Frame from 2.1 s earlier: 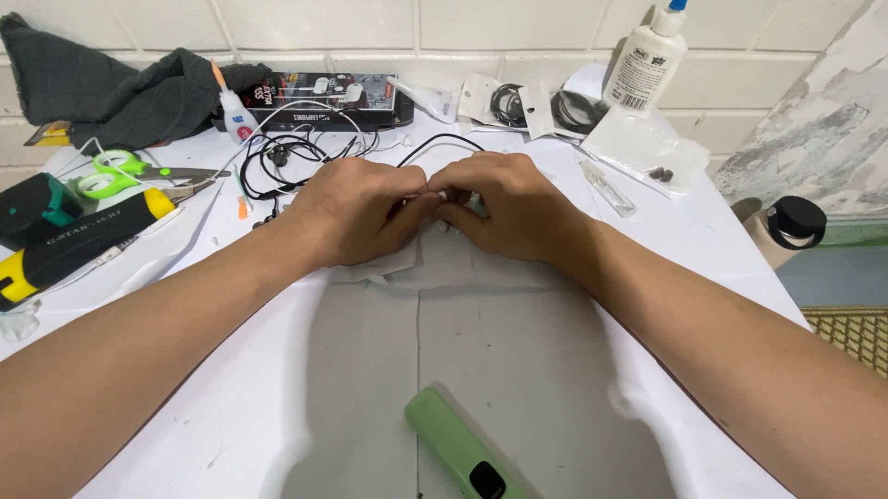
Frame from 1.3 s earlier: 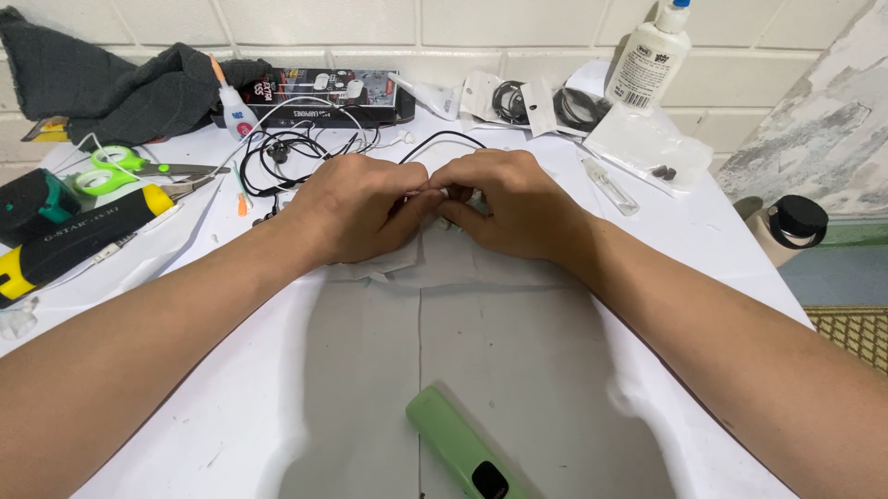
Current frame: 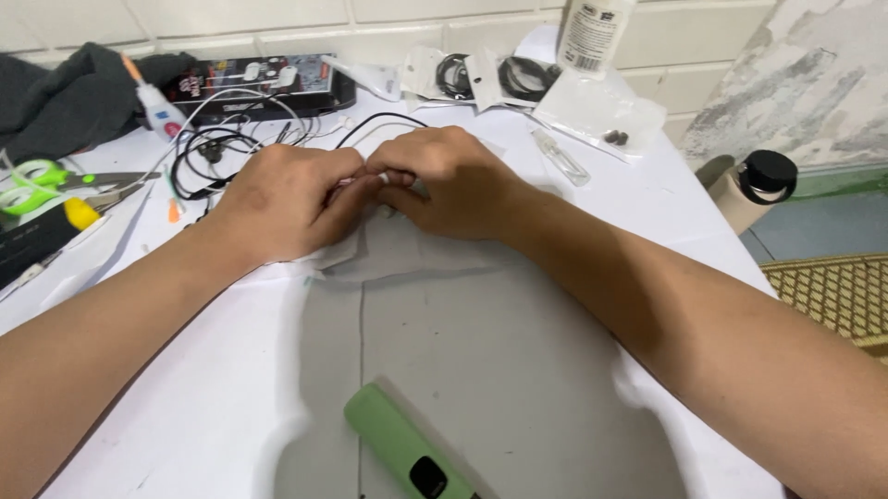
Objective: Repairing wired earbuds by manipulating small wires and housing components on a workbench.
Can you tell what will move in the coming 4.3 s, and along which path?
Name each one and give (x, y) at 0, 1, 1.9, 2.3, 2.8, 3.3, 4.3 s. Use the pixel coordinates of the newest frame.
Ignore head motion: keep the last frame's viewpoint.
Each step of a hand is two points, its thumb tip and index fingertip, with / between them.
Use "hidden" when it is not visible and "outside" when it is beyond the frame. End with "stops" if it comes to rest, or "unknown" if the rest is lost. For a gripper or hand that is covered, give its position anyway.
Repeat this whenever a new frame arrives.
black earphone cable with audio plug: (379, 115) (366, 115) (357, 113) stops
small white earbud housing piece: (394, 180) (399, 181) (397, 157) (392, 170) (389, 171) (383, 169) (392, 177)
left hand: (367, 180)/(350, 200) (360, 176)/(340, 194) (350, 171)/(335, 191) (345, 171)/(335, 191) (345, 176)/(347, 186) (343, 171)/(337, 187) (339, 173)/(335, 192)
right hand: (370, 187)/(372, 183) (378, 185)/(363, 176) (387, 162)/(370, 150) (389, 170)/(364, 155) (385, 179)/(362, 163) (388, 170)/(361, 157) (383, 178)/(361, 168)

